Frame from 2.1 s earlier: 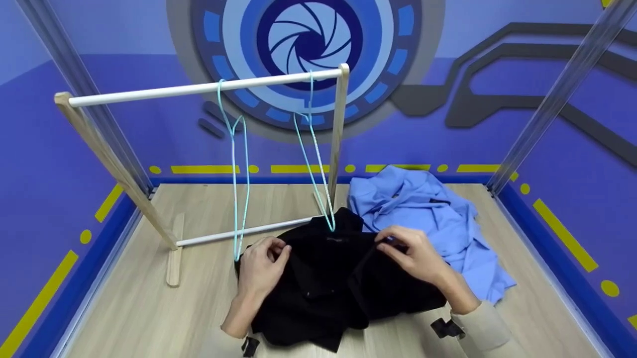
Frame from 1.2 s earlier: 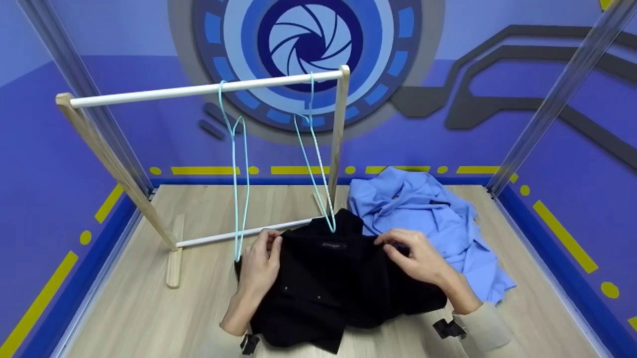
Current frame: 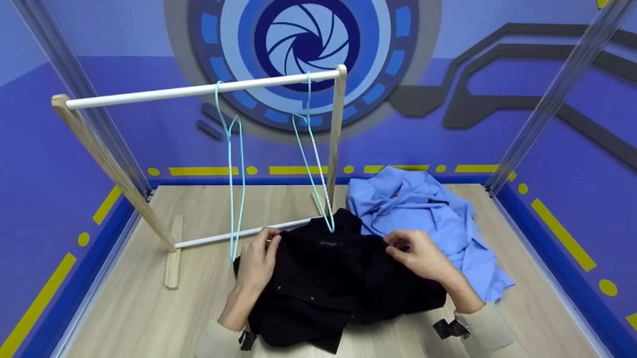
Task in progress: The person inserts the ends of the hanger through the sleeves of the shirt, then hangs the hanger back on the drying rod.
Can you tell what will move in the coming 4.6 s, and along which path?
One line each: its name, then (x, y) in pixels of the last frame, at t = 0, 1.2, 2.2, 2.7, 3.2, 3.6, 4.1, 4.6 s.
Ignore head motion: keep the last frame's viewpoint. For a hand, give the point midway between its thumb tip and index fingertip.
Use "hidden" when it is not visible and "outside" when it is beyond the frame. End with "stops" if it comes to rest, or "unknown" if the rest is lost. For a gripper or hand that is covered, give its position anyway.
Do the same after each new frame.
left hand: (284, 238) (248, 240) (223, 217) (235, 212) stops

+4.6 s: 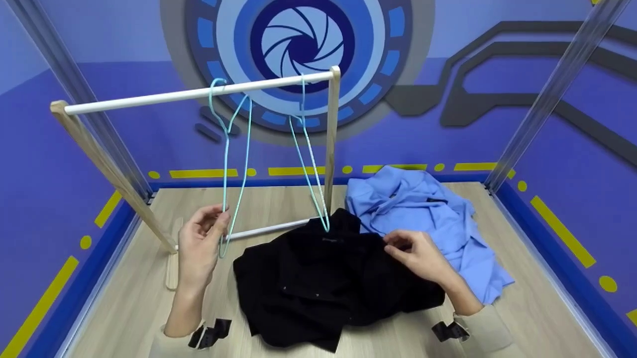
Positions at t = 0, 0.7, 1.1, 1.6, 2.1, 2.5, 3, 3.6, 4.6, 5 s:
light blue wire hanger: (230, 161) (230, 164) (236, 168) (240, 175) (235, 183) (235, 187) (240, 197) (246, 204) (249, 215) (255, 225)
left hand: (232, 215) (225, 223) (221, 228) (217, 232) (210, 236) (210, 237) (209, 241) (208, 247) (203, 258) (206, 266)

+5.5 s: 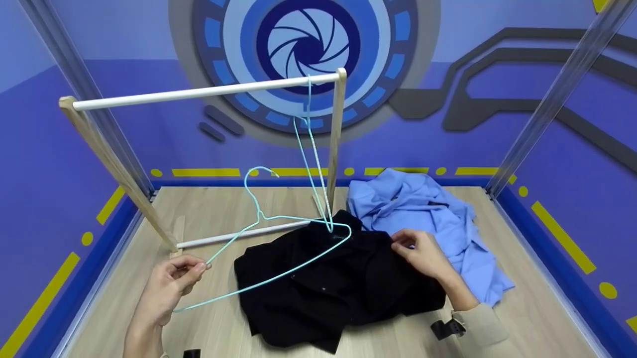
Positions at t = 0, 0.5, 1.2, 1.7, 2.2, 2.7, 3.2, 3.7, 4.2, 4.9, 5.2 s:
light blue wire hanger: (265, 236) (271, 243) (285, 251) (290, 253) (296, 255) (304, 255) (310, 254) (314, 253) (319, 252) (325, 250) (332, 250)
left hand: (212, 270) (219, 275) (233, 277) (240, 278) (248, 278) (255, 279) (261, 276) (265, 275) (270, 273) (277, 272) (285, 270)
right hand: (394, 246) (394, 245) (391, 245) (389, 245) (383, 244) (378, 244) (376, 247) (375, 247) (371, 247) (367, 245) (363, 245)

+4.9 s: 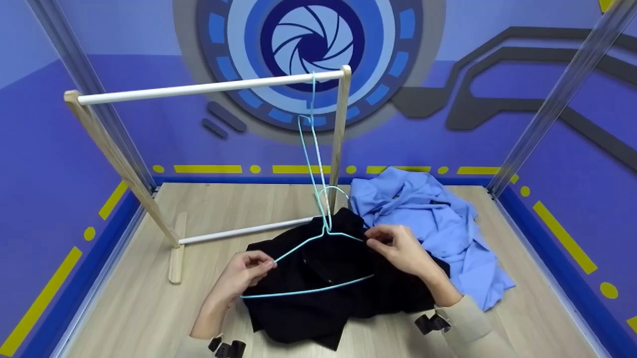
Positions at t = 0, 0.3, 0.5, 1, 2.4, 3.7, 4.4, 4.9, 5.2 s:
light blue wire hanger: (327, 248) (334, 248) (337, 247) (343, 246) (352, 245) (356, 248) (358, 249) stops
left hand: (279, 269) (287, 267) (291, 267) (298, 264) (314, 265) (314, 267) (315, 267) (313, 265) (305, 259)

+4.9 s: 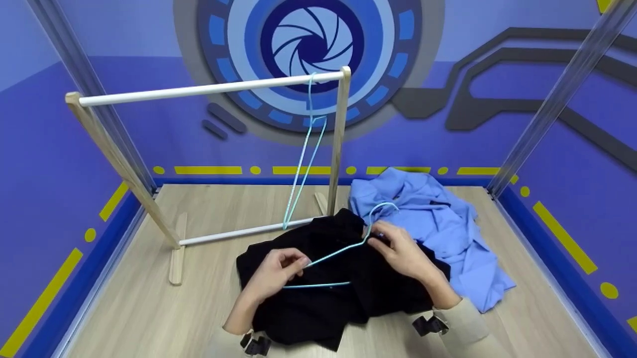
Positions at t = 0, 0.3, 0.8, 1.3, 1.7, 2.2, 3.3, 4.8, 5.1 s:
light blue wire hanger: (360, 251) (363, 251) (364, 252) (366, 249) (368, 245) (369, 242) (371, 238) stops
left hand: (313, 266) (306, 260) (301, 261) (307, 269) (305, 268) (295, 260) (279, 249) (287, 241) (298, 248)
right hand: (370, 243) (373, 242) (374, 243) (377, 241) (380, 237) (381, 233) stops

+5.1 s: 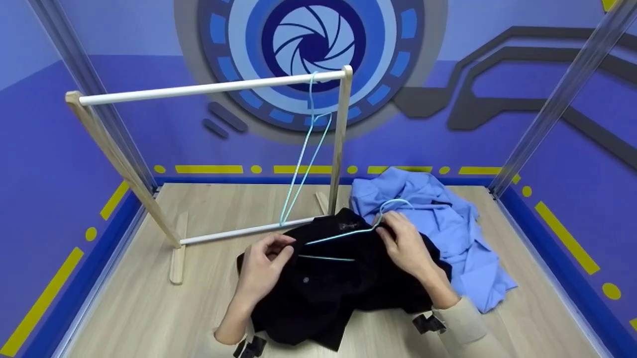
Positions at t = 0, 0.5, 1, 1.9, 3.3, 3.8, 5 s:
light blue wire hanger: (369, 235) (370, 234) (370, 233) (367, 235) (366, 234) (363, 236) (353, 234)
left hand: (299, 248) (319, 260) (309, 250) (307, 251) (317, 246) (322, 252) (315, 251)

